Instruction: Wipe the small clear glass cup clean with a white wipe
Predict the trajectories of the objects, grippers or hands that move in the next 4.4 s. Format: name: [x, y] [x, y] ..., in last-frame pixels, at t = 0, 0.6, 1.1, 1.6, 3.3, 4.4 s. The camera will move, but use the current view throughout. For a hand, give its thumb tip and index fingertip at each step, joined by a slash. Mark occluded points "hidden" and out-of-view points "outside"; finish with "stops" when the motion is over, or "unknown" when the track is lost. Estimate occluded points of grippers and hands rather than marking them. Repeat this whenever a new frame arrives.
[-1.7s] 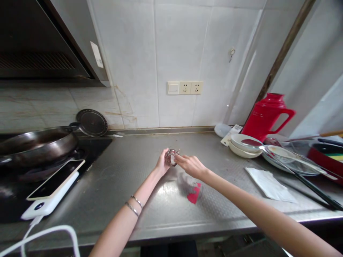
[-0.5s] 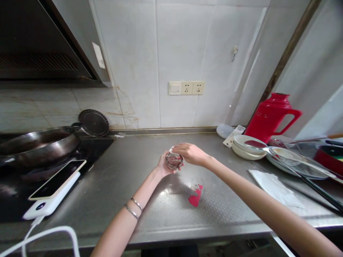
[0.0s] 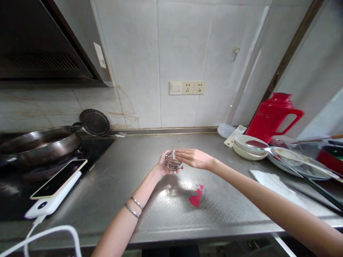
small white wipe: [174, 154] [174, 151] [176, 153] [175, 155] [166, 151] [173, 150]
left hand: [172, 150]/[181, 161] [172, 151]/[181, 161] [168, 152]/[175, 155] [164, 152]/[171, 155] [168, 150]/[174, 152] [167, 151]/[177, 156]
right hand: [182, 161]/[174, 159] [183, 158]/[174, 156] [186, 162]/[175, 157] [185, 168]/[173, 159] [172, 160]/[164, 155] [185, 159]/[172, 152]

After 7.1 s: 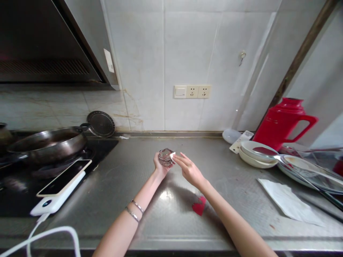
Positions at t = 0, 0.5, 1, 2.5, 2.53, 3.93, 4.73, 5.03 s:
small clear glass cup: [166, 157] [168, 156] [174, 166] hidden hidden [173, 162] [176, 175] [175, 176]
small white wipe: [172, 156] [165, 161] [172, 155] [173, 155] [174, 154] [189, 149] hidden hidden
left hand: [161, 152]/[169, 152] [164, 152]/[170, 154] [172, 153]/[179, 158] unknown
right hand: [186, 166]/[171, 157] [178, 170]/[164, 164] [182, 165]/[171, 158] [183, 164]/[172, 157] [184, 164]/[173, 157] [196, 153]/[189, 149] [180, 170]/[181, 174] [179, 172]/[181, 176]

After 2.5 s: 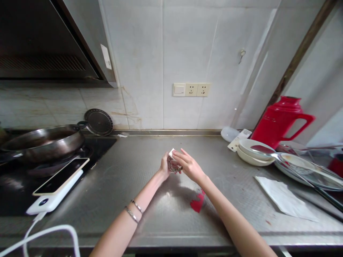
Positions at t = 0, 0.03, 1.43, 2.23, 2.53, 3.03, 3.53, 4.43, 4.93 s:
small clear glass cup: hidden hidden [172, 160] [174, 173] [174, 174] [179, 158] [179, 159] [173, 161] [172, 164]
small white wipe: [171, 153] [173, 152] [187, 147] hidden hidden hidden hidden [183, 148] [174, 155]
right hand: [182, 162]/[171, 156] [183, 162]/[171, 155] [195, 151]/[188, 147] [178, 168]/[179, 172] [177, 170]/[180, 174] [181, 155]/[186, 160] [178, 159]/[184, 162] [185, 151]/[183, 150] [181, 166]/[171, 158]

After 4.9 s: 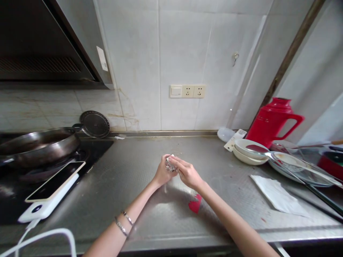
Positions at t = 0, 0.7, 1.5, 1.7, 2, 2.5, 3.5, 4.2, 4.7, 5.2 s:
right hand: [179, 167]/[168, 159] [179, 166]/[168, 159] [178, 158]/[172, 155] [180, 163]/[171, 157] [180, 163]/[171, 157] [177, 165]/[168, 154] [180, 166]/[169, 158] [175, 166]/[164, 162] [175, 168]/[164, 163] [181, 165]/[172, 157]

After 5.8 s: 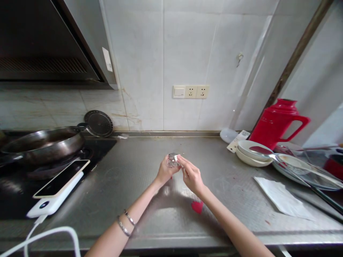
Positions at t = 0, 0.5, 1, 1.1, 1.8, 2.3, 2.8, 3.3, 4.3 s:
small white wipe: [176, 158] [179, 154] [178, 157] [179, 157] [181, 156] [182, 157] [184, 154] [175, 156] [176, 155]
left hand: [182, 166]/[176, 158] [182, 167]/[177, 159] [178, 160]/[179, 160] [178, 161]/[180, 160] [181, 165]/[182, 159] unknown
right hand: [184, 167]/[177, 159] [184, 157]/[179, 155] [175, 173]/[175, 152] [174, 174]/[176, 152] [174, 174]/[177, 153] [175, 171]/[175, 156] [185, 156]/[180, 158] [182, 164]/[174, 157] [180, 160]/[171, 154]

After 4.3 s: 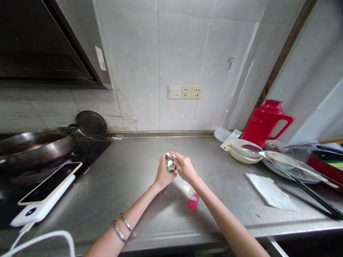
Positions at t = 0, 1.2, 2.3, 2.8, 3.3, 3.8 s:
small white wipe: [171, 155] [174, 153] [172, 165] [172, 154] [176, 152] [171, 163]
right hand: [175, 160]/[167, 154] [178, 156]/[170, 153] [176, 168]/[166, 161] [175, 157]/[168, 157] [180, 155]/[174, 153] [173, 163]/[165, 159]

